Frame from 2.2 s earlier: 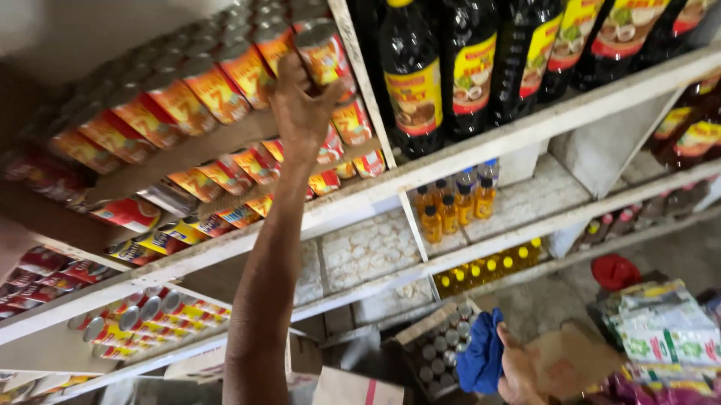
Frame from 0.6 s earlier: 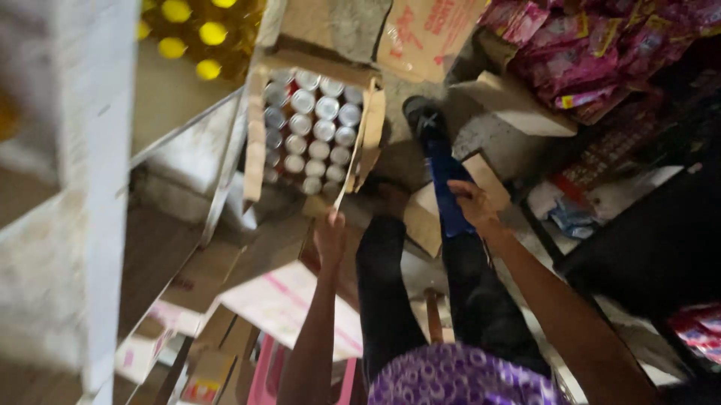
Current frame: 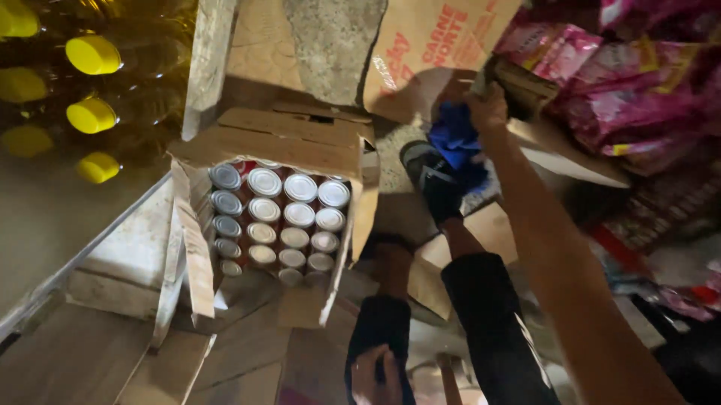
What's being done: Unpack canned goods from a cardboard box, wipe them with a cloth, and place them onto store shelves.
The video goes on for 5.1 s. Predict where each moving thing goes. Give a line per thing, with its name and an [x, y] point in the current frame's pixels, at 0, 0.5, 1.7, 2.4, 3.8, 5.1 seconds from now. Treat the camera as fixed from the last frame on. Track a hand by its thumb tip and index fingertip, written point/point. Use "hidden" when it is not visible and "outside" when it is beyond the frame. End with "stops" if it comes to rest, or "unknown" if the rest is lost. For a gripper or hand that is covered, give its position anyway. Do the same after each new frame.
blue cloth: [456, 141] [462, 160] outside outside outside hidden
flat Lucky 7 cardboard piece: [434, 51] [436, 60] outside outside stops
left hand: [390, 357]/[388, 352] [382, 379]/[380, 375] outside outside [345, 316]/[340, 317] unknown
right hand: [465, 96]/[488, 87] [469, 91]/[471, 92] outside outside outside unknown

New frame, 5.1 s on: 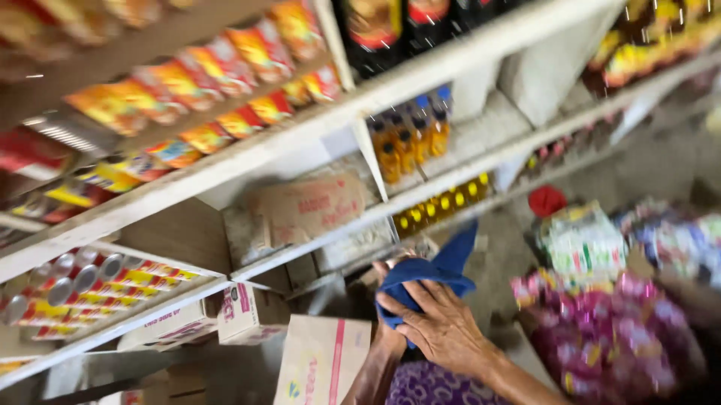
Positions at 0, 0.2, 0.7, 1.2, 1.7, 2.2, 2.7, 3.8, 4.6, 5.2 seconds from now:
blue cloth: [426, 281] [412, 260] [408, 246] [416, 288] [425, 256] [359, 113] [325, 101] [409, 183] [436, 229] [443, 248]
red and yellow Lucky 7 can: [400, 268] [395, 257] [380, 223] [412, 242] [408, 223] hidden hidden [396, 131] [407, 228] [412, 242]
left hand: [395, 286]/[387, 259] [405, 269]/[394, 242] [377, 233]/[375, 203] [343, 117]/[288, 92] outside outside outside [380, 164]/[378, 150] [433, 223]/[408, 200] [438, 247]/[415, 227]
right hand: [400, 328]/[382, 298] [403, 285]/[394, 248] [402, 245]/[401, 215] [437, 221]/[432, 208] [427, 211]/[418, 193] [339, 50]/outside [289, 39]/outside [429, 96]/[404, 82] [429, 233]/[428, 221] [446, 249]/[424, 234]

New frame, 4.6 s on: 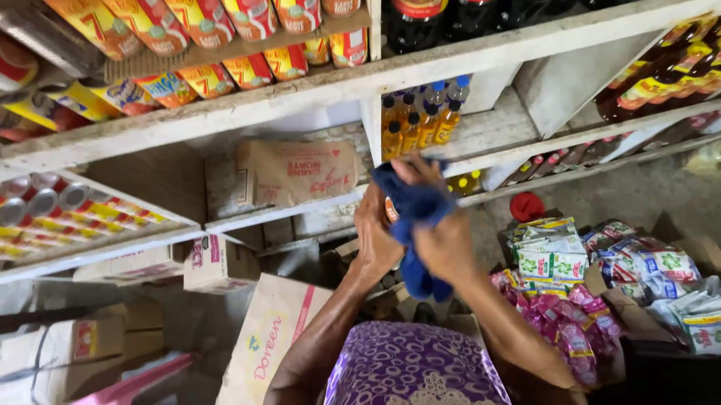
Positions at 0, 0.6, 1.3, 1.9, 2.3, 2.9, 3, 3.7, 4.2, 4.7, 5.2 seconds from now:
blue cloth: [419, 214] [427, 233] [416, 227] [386, 192] [390, 210] [372, 213] [366, 214] [384, 193] [393, 219] [388, 191] [396, 229]
red and yellow Lucky 7 can: [392, 208] [395, 223] [396, 235] [382, 238] [353, 202] [351, 189] [336, 190] [362, 193] [365, 187] [391, 218] [357, 199]
left hand: [419, 207]/[398, 180] [420, 232]/[400, 208] [429, 245]/[405, 221] [379, 206]/[373, 181] [338, 185]/[346, 172] [333, 184]/[352, 172] [340, 191]/[343, 170] [349, 171]/[366, 180] [341, 176]/[351, 174] [378, 208]/[385, 179] [338, 187]/[351, 187]
right hand: [412, 216]/[412, 204] [430, 234]/[410, 216] [413, 230]/[395, 217] [370, 212]/[363, 172] [382, 218]/[371, 198] [374, 208]/[374, 200] [359, 220]/[363, 178] [368, 216]/[368, 175] [380, 237]/[374, 240] [401, 208]/[404, 192] [384, 241]/[386, 236]

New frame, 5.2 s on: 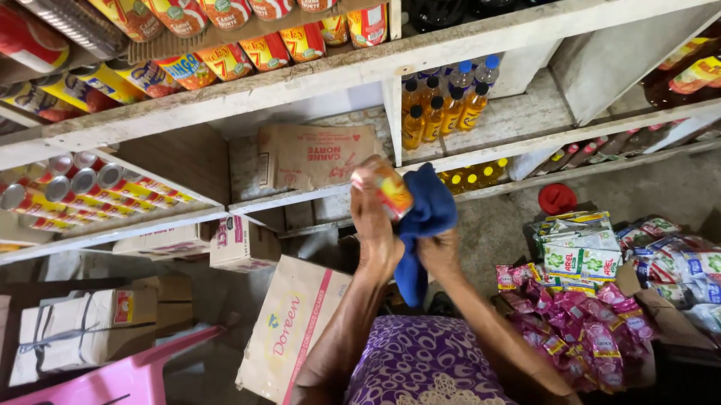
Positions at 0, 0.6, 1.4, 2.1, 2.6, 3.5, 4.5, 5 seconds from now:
blue cloth: [424, 219] [431, 208] [435, 230] [433, 230] [428, 238] [429, 242] [424, 208] [420, 218]
red and yellow Lucky 7 can: [384, 187] [381, 196] [398, 240] [403, 238] [402, 242] [395, 244] [398, 220] [400, 200]
left hand: [365, 174]/[379, 174] [378, 183]/[370, 169] [420, 252]/[397, 216] [422, 249]/[402, 216] [417, 250]/[403, 217] [416, 251]/[397, 220] [395, 213]/[393, 193] [385, 203]/[393, 188]
right hand: [410, 231]/[413, 226] [416, 196]/[418, 189] [423, 220]/[425, 216] [423, 217]/[426, 215] [418, 234]/[421, 216] [420, 245]/[420, 225] [418, 205]/[414, 196] [410, 221]/[408, 210]

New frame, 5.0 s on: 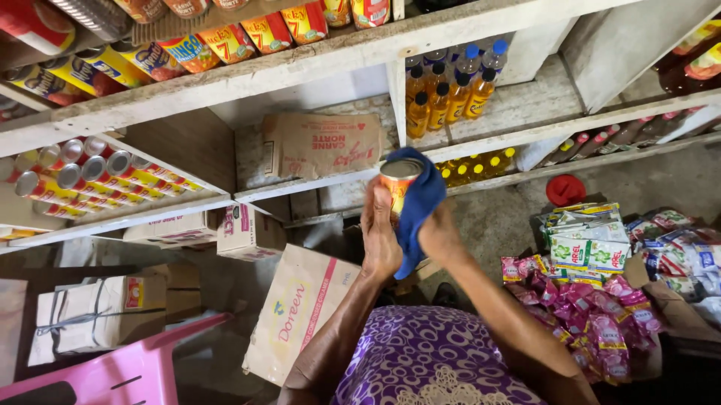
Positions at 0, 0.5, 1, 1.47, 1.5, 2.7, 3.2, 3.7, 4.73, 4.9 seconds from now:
blue cloth: [418, 205] [414, 207] [407, 202] [416, 222] [415, 223] [402, 204] [405, 195] [414, 209] [432, 137] [423, 75]
red and yellow Lucky 7 can: [398, 186] [396, 173] [380, 166] [399, 196] [398, 196] [367, 174] [358, 170] [360, 165] [328, 5] outside
left hand: [382, 187]/[391, 173] [379, 171]/[374, 147] [391, 159]/[363, 135] [392, 188]/[392, 152] [391, 189]/[386, 153] [333, 163]/[370, 153] [313, 157]/[362, 135] [363, 166]/[349, 136] outside outside
right hand: [408, 208]/[406, 197] [398, 220]/[399, 207] [399, 205]/[392, 190] [412, 193]/[403, 183] [411, 195]/[401, 185] [384, 193]/[395, 160] [394, 188]/[395, 182] [420, 190]/[420, 169] [424, 26]/[427, 10] outside

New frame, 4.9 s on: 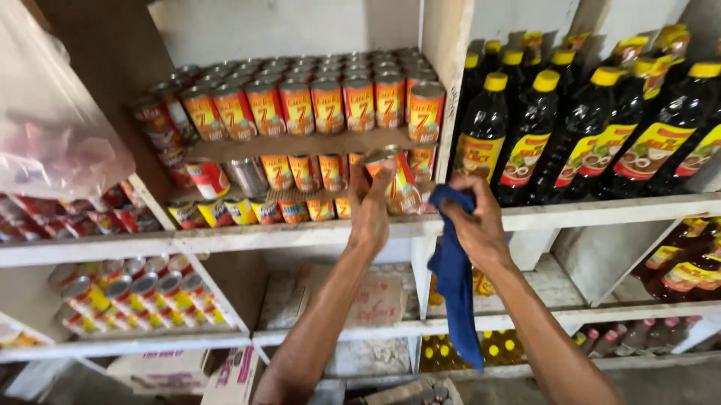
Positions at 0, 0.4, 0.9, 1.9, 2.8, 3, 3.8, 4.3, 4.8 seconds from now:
blue cloth: [455, 270] [426, 214] [416, 238] outside outside outside outside outside outside
red and yellow Lucky 7 can: [393, 180] [390, 103] [403, 105] hidden hidden hidden hidden hidden [368, 166]
left hand: [387, 162]/[373, 149] [402, 94]/[377, 71] [413, 121]/[385, 88] [410, 245]/[376, 225] outside outside outside outside outside
right hand: [441, 206]/[447, 185] [426, 153]/[419, 110] [418, 151]/[415, 113] [527, 389]/[519, 373] outside outside unknown

